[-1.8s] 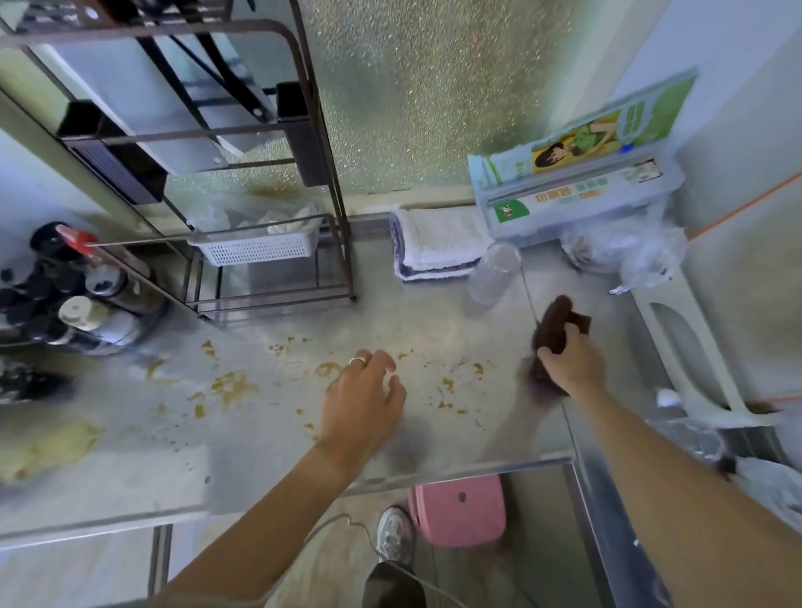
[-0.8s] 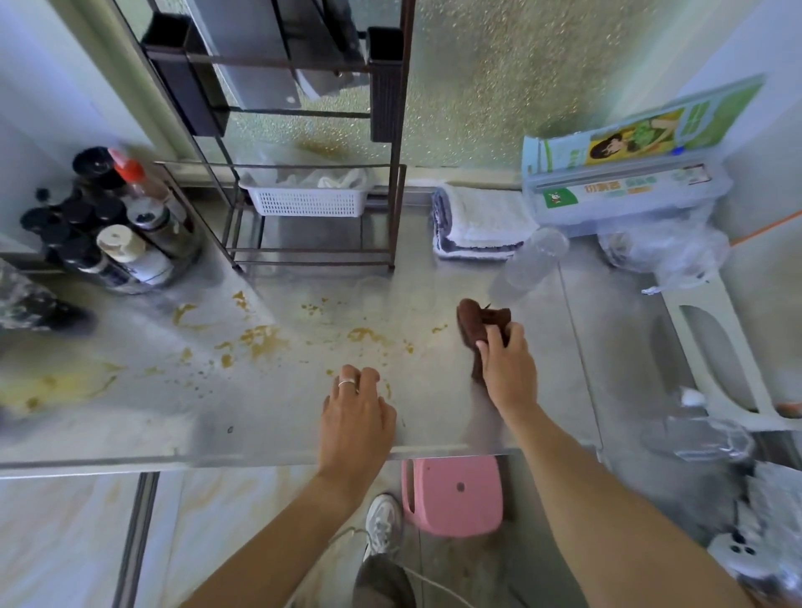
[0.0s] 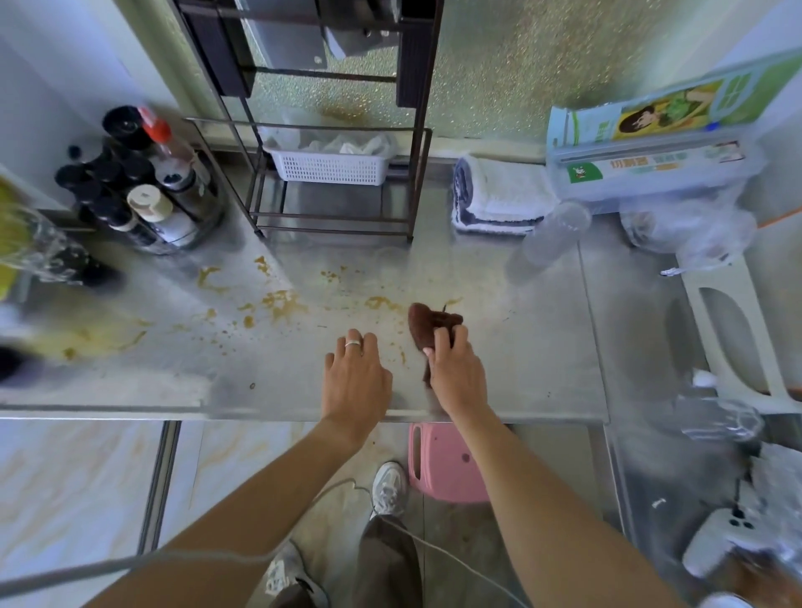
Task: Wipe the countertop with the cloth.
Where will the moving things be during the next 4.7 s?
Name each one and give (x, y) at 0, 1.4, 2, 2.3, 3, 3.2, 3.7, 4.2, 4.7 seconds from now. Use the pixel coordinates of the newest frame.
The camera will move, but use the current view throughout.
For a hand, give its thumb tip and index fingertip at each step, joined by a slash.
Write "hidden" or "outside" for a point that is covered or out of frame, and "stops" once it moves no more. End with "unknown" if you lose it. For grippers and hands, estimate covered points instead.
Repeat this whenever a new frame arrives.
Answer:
brown cloth: (431, 330) (406, 290) (386, 263) (427, 304) (525, 334) (538, 351) (481, 267) (366, 298) (367, 256)
left hand: (375, 371)/(368, 354) (338, 420)/(289, 385) (338, 419)/(288, 383) (338, 421)/(290, 388) (338, 421)/(291, 392) (336, 421)/(292, 386) (342, 419)/(290, 395) (340, 425)/(292, 389) (342, 422)/(294, 385)
right hand: (430, 349)/(443, 341) (402, 310)/(414, 306) (391, 282)/(395, 275) (437, 312)/(443, 304) (531, 352)/(540, 345) (533, 370)/(547, 371) (482, 282)/(493, 280) (383, 313)/(382, 297) (359, 260)/(355, 247)

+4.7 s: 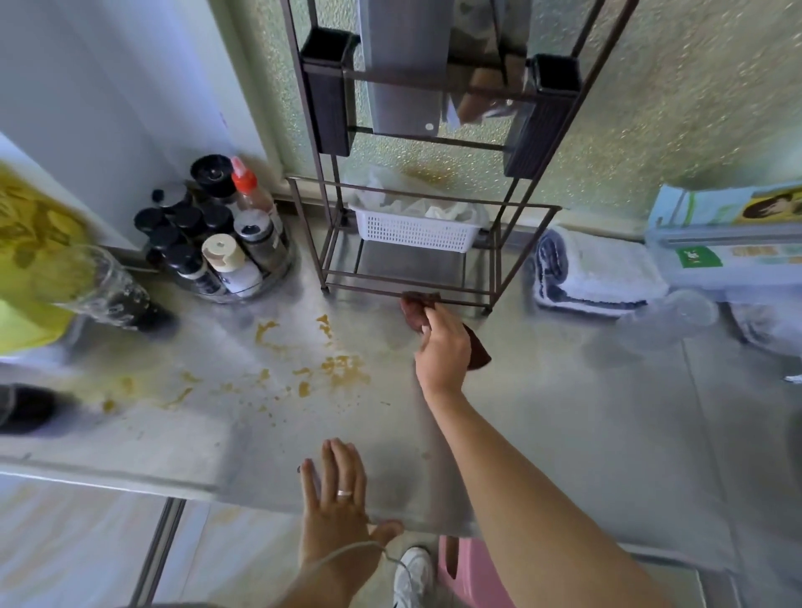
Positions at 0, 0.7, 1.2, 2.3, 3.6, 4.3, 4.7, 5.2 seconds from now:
brown cloth: (439, 326) (435, 319) (435, 342) (357, 415) (457, 443) (519, 480) (294, 447) (315, 466)
left hand: (399, 529)/(342, 468) (402, 533)/(343, 458) (407, 540)/(346, 458) (352, 546)/(305, 497) (272, 510)/(257, 510) (275, 504)/(243, 497) (246, 504)/(233, 506) (245, 497)/(236, 495)
right hand: (429, 330)/(426, 314) (429, 327)/(428, 309) (448, 343)/(443, 341) (364, 437)/(344, 417) (442, 465)/(451, 440) (517, 514)/(526, 474) (279, 487)/(289, 440) (332, 509)/(303, 464)

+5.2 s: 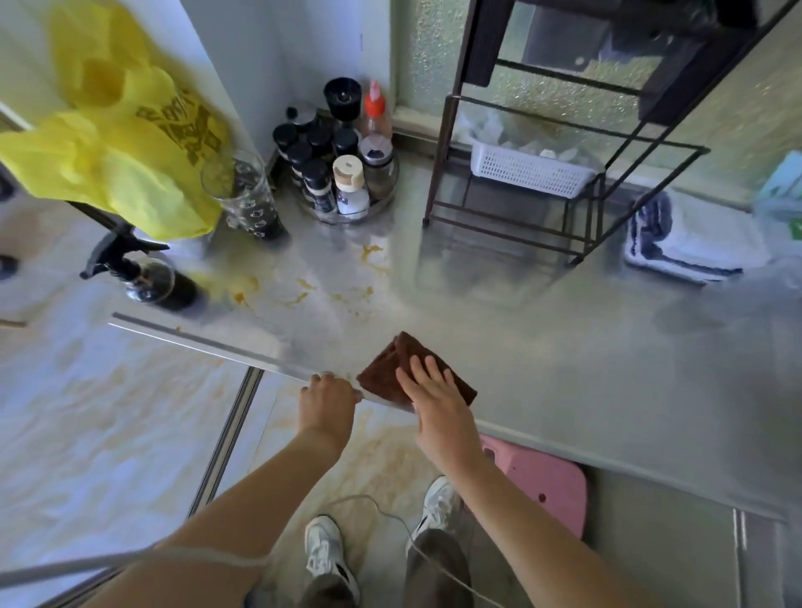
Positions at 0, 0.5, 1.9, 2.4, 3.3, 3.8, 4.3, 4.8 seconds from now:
brown cloth: (410, 372) (394, 361) (391, 367) (390, 357) (380, 340) (377, 247) (338, 325) (348, 267)
left hand: (351, 387)/(340, 386) (350, 389)/(338, 385) (317, 389)/(324, 379) (322, 378)/(326, 376) (320, 379)/(327, 378) (324, 376)/(335, 378) stops
right hand: (420, 410)/(401, 368) (400, 401)/(386, 359) (389, 405)/(377, 367) (397, 389)/(374, 353) (390, 372)/(367, 336) (372, 261)/(372, 239) (355, 344)/(324, 321) (346, 288)/(332, 263)

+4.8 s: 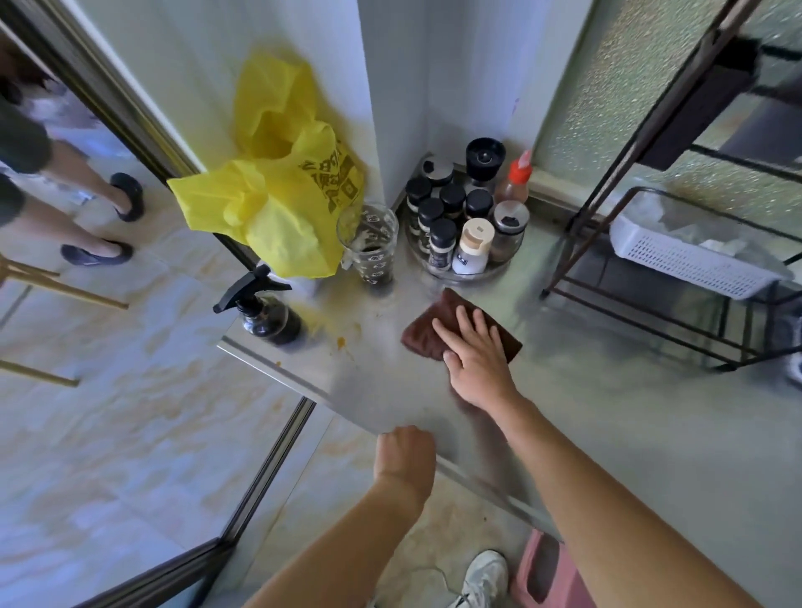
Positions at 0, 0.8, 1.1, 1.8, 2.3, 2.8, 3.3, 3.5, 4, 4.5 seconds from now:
brown cloth: (454, 328) (375, 334) (359, 335) (333, 369) (296, 371) (371, 373) (591, 429) (534, 424) (367, 335) (587, 407)
left hand: (414, 445)/(421, 440) (344, 402)/(350, 396) (340, 409)/(344, 401) (337, 413)/(317, 409) (291, 412)/(271, 405) (338, 434)/(344, 420) (387, 444)/(394, 432) (384, 434)/(393, 425) (385, 432)/(389, 419) (388, 438)/(394, 427)
right hand: (449, 351)/(437, 321) (364, 349)/(355, 327) (350, 358)/(334, 339) (332, 395)/(300, 385) (304, 393)/(271, 367) (368, 391)/(361, 361) (588, 448)/(577, 413) (514, 441)/(510, 405) (355, 356)/(346, 329) (572, 413)/(578, 386)

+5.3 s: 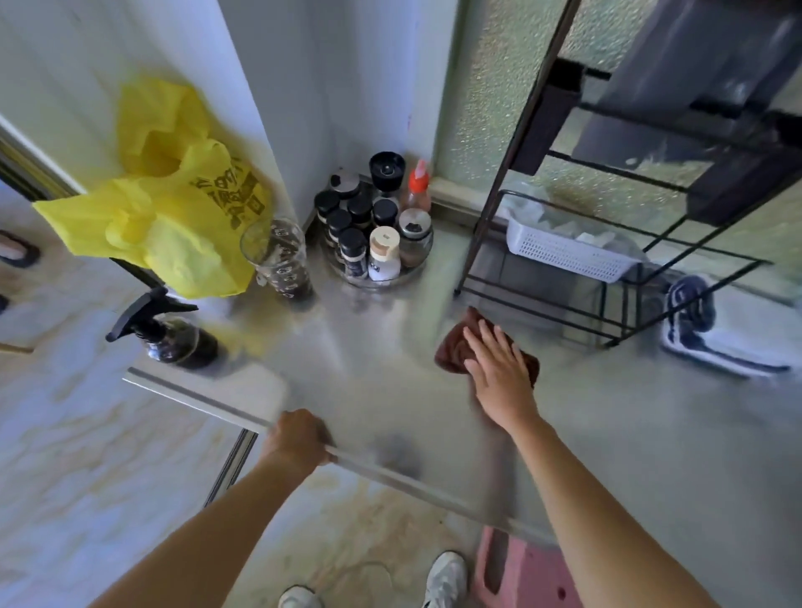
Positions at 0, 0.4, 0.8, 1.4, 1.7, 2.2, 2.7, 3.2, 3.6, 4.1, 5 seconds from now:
brown cloth: (480, 350) (472, 360) (316, 381) (398, 368) (388, 338) (312, 334) (367, 327) (399, 391) (557, 372) (383, 338) (488, 367)
left hand: (323, 445)/(315, 436) (319, 457)/(321, 447) (318, 449)/(319, 447) (317, 457)/(318, 451) (315, 456)/(316, 450) (318, 453)/(317, 442) (321, 454)/(319, 446) (316, 456)/(319, 450) (340, 458)/(346, 455) (342, 456)/(345, 447) (344, 455)/(346, 446)
right hand: (471, 361)/(469, 335) (451, 360)/(468, 337) (313, 385)/(297, 373) (407, 356)/(417, 333) (360, 358)/(374, 322) (300, 355)/(288, 336) (354, 342)/(344, 329) (409, 421)/(389, 395) (539, 381)/(556, 365) (379, 355)/(376, 327) (467, 366)/(465, 350)

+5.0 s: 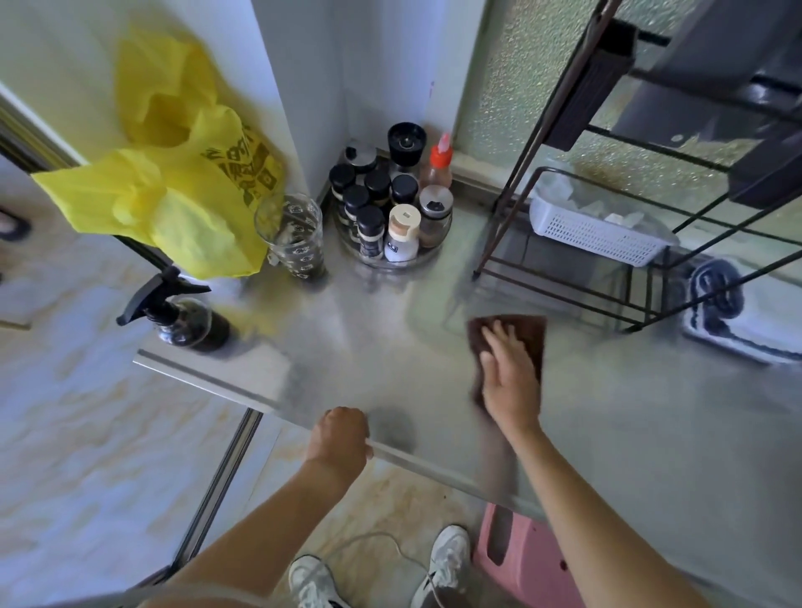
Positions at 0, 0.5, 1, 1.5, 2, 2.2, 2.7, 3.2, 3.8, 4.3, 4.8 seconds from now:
brown cloth: (508, 351) (316, 365) (505, 354) (295, 328) (284, 314) (291, 327) (228, 323) (218, 330) (286, 391) (234, 328) (250, 367)
spray bottle with black trigger: (184, 321) (184, 321) (184, 321) (184, 321) (180, 316) (170, 325) (118, 333) (115, 331) (117, 313) (117, 315) (158, 321)
left hand: (361, 438)/(363, 430) (359, 437)/(357, 428) (362, 444)/(365, 437) (234, 369)/(203, 370) (216, 328)/(174, 302) (208, 334)/(169, 310) (158, 343)/(122, 315) (153, 347)/(124, 313) (160, 328)/(126, 299) (154, 336)/(110, 294) (193, 336)/(147, 312)
right hand: (487, 350)/(484, 333) (316, 355)/(304, 352) (494, 361)/(483, 347) (286, 335)/(282, 325) (299, 313)/(291, 293) (293, 355)/(290, 311) (238, 336)/(217, 312) (193, 343)/(180, 344) (308, 372)/(272, 389) (192, 355)/(179, 328) (249, 392)/(218, 383)

